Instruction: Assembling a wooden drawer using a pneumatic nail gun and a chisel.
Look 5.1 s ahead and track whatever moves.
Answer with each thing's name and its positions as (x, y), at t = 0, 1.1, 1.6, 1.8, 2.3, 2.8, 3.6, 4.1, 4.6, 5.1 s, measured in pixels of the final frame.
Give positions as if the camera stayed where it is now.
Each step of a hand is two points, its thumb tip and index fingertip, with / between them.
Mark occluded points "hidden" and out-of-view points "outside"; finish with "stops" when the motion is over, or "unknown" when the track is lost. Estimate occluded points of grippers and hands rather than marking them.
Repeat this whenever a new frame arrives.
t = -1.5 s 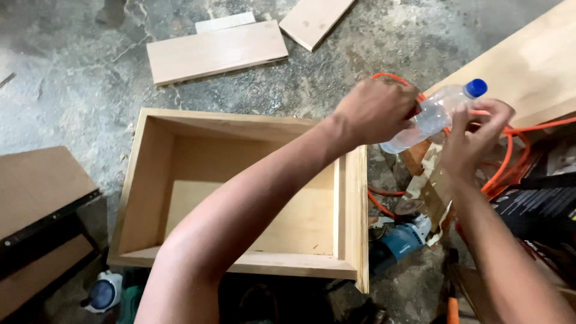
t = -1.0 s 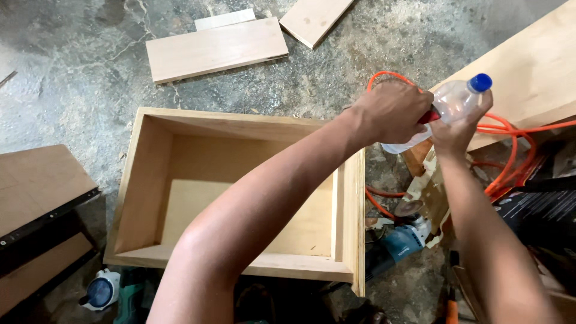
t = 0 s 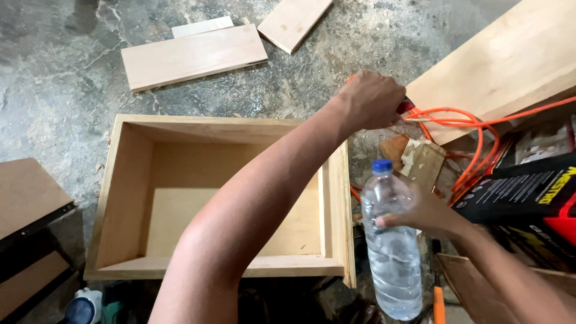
clear plastic water bottle with blue cap: (392, 238) (382, 238) (380, 236) (378, 234) (381, 237) (382, 223) (407, 134) (397, 129) stops
red utility knife: (405, 105) (408, 105) (413, 105) (411, 104) (413, 100) (407, 100) (389, 96) (382, 96) (360, 124) (359, 119)
left hand: (399, 122)/(387, 115) (399, 122)/(388, 115) (404, 120)/(393, 112) (401, 120)/(392, 113) (403, 106)/(387, 108) (396, 114)/(388, 113) (390, 111)/(379, 100) (375, 114)/(368, 105) (285, 136)/(284, 121) (280, 135)/(274, 131)
right hand: (375, 226)/(376, 180) (363, 193)/(365, 187) (354, 187)/(357, 182) (353, 182)/(359, 178) (353, 186)/(377, 165) (369, 198)/(376, 170) (402, 140)/(435, 111) (379, 101)/(387, 77) (370, 126)/(378, 128) (369, 123)/(372, 132)

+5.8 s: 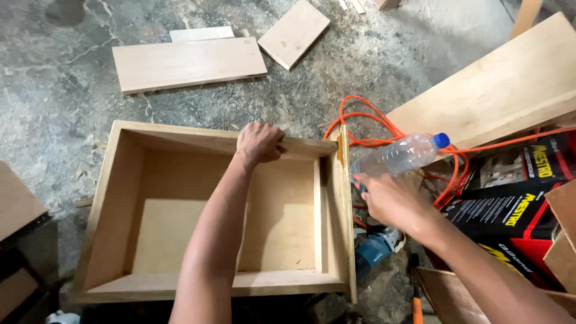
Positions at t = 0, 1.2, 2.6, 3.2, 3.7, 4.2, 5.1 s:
red utility knife: (361, 186) (367, 226) (363, 138) (360, 138) (369, 144) (369, 161) (356, 139)
right hand: (366, 195)/(360, 183) (380, 249)/(375, 218) (365, 152)/(365, 132) (362, 153)/(361, 134) (374, 158)/(372, 138) (373, 171)/(369, 151) (363, 141)/(374, 134)

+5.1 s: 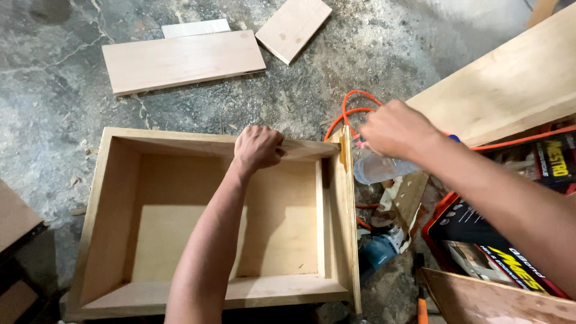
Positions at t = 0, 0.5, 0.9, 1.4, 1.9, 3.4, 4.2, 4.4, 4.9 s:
red utility knife: (360, 141) (364, 112) (356, 123) (360, 105) (361, 129) (373, 138) (362, 136) (371, 134) (398, 228)
right hand: (367, 144)/(379, 135) (366, 116)/(375, 102) (361, 122)/(390, 113) (363, 108)/(376, 94) (366, 134)/(383, 121) (379, 145)/(377, 136) (371, 145)/(373, 146) (375, 142)/(379, 138) (364, 160)/(364, 168)

